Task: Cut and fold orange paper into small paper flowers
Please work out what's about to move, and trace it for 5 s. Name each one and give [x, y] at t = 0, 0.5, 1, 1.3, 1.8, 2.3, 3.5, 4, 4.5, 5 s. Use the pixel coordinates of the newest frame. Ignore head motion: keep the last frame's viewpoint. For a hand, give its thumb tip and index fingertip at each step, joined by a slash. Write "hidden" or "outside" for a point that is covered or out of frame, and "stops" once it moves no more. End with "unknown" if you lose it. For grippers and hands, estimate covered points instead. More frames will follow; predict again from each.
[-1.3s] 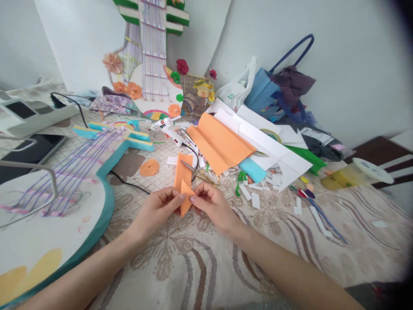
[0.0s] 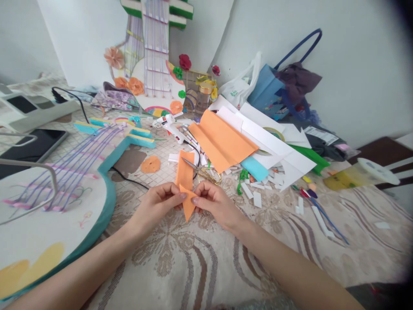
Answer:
folded orange paper triangle: [188, 202] [187, 205] [189, 197] [193, 193] [194, 194] [189, 204] [191, 213] [190, 218] [187, 218] [186, 210]
gold-handled scissors: [199, 170] [199, 170] [199, 170] [199, 170] [199, 170] [199, 170] [199, 171] [206, 165] [197, 193] [200, 189]
left hand: [189, 194]/[181, 203] [183, 185]/[182, 201] [194, 200]/[187, 212] [197, 209]/[191, 217] [196, 202]/[192, 218] [192, 197]/[188, 205] [194, 202]/[188, 209] [195, 209]/[187, 214] [190, 199]/[185, 204] [189, 197]/[183, 204]
right hand: [191, 199]/[199, 200] [190, 202]/[198, 202] [194, 197]/[202, 199] [195, 194]/[202, 197] [198, 191]/[205, 193] [193, 200]/[200, 201] [208, 181]/[210, 179] [208, 181]/[207, 178] [189, 214]/[198, 213] [196, 197]/[198, 207]

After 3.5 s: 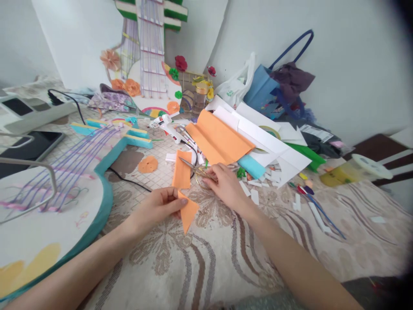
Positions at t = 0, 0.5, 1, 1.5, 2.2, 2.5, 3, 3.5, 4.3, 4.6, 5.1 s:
folded orange paper triangle: [188, 211] [186, 215] [184, 216] [183, 208] [178, 202] stops
gold-handled scissors: [196, 170] [202, 163] [194, 190] [196, 186] [193, 202] stops
left hand: [191, 200]/[185, 207] [191, 207]/[184, 211] [187, 197]/[182, 202] [186, 195]/[179, 202] [179, 188]/[172, 195] stops
right hand: [204, 179]/[207, 177] [204, 179]/[204, 177] [186, 212]/[195, 210] [192, 194]/[195, 205] [195, 209]/[198, 221] [192, 211]/[200, 222] [189, 214]/[199, 222] [190, 212]/[200, 223] [190, 211]/[200, 223] [190, 211]/[200, 223] [187, 213]/[200, 223]

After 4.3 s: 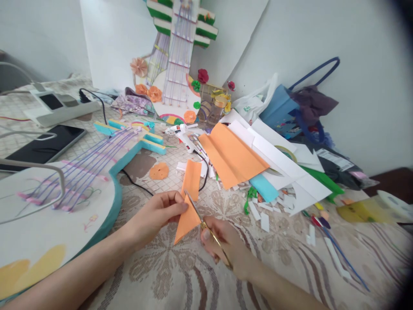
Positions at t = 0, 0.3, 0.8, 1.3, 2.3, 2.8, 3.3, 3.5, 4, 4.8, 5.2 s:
folded orange paper triangle: [187, 220] [187, 220] [187, 219] [190, 218] [188, 199] [180, 193] [173, 188] [172, 188] [179, 196] [186, 204] [196, 211]
gold-handled scissors: [203, 224] [203, 224] [204, 224] [211, 206] [216, 196] [210, 205] [203, 225] [202, 225] [216, 188] [222, 186] [222, 186]
left hand: [192, 205]/[184, 210] [192, 205]/[183, 211] [191, 204]/[181, 208] [193, 204]/[185, 211] [197, 205]/[197, 208] [193, 201]/[194, 203] [186, 195]/[190, 197] [186, 195]/[190, 198] [192, 203]/[193, 206] [198, 211]/[199, 216] [199, 210]/[196, 213]
right hand: [201, 231]/[207, 244] [201, 232]/[207, 245] [196, 233]/[208, 245] [198, 222]/[201, 219] [200, 213]/[203, 208] [205, 212]/[204, 220] [198, 236]/[207, 245] [197, 235]/[207, 245] [216, 202]/[221, 201] [205, 208]/[199, 216] [200, 212]/[205, 218]

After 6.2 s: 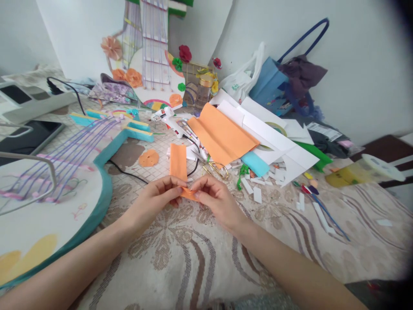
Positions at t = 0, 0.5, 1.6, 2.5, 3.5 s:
folded orange paper triangle: [188, 194] [187, 196] [188, 199] [187, 191] [185, 185]
left hand: [185, 189]/[187, 188] [185, 191]/[186, 190] [185, 187]/[187, 185] [178, 176]/[184, 187] [187, 189]/[187, 195]
right hand: [195, 193]/[193, 192] [195, 196]/[192, 197] [190, 195]/[198, 202] [194, 189]/[200, 197] [196, 193]/[188, 186]

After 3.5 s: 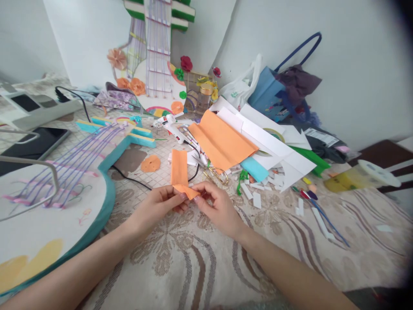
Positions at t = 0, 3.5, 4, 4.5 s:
right hand: [197, 199]/[190, 192] [192, 193]/[200, 190] [193, 195]/[197, 188] [190, 202]/[191, 193]

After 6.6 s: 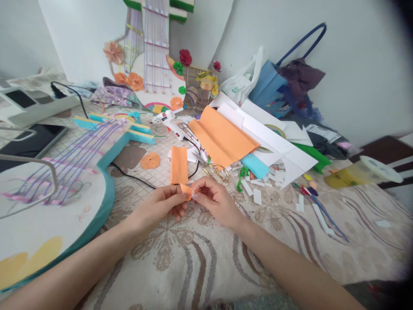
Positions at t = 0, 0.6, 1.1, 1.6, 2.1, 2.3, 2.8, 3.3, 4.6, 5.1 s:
right hand: [192, 194]/[194, 195] [192, 190]/[194, 192] [192, 190]/[195, 192] [193, 190]/[195, 192] [192, 191]/[196, 190] [193, 190]/[198, 186] [193, 190]/[194, 182] [193, 196]/[192, 183] [193, 199]/[192, 200] [193, 191]/[196, 193]

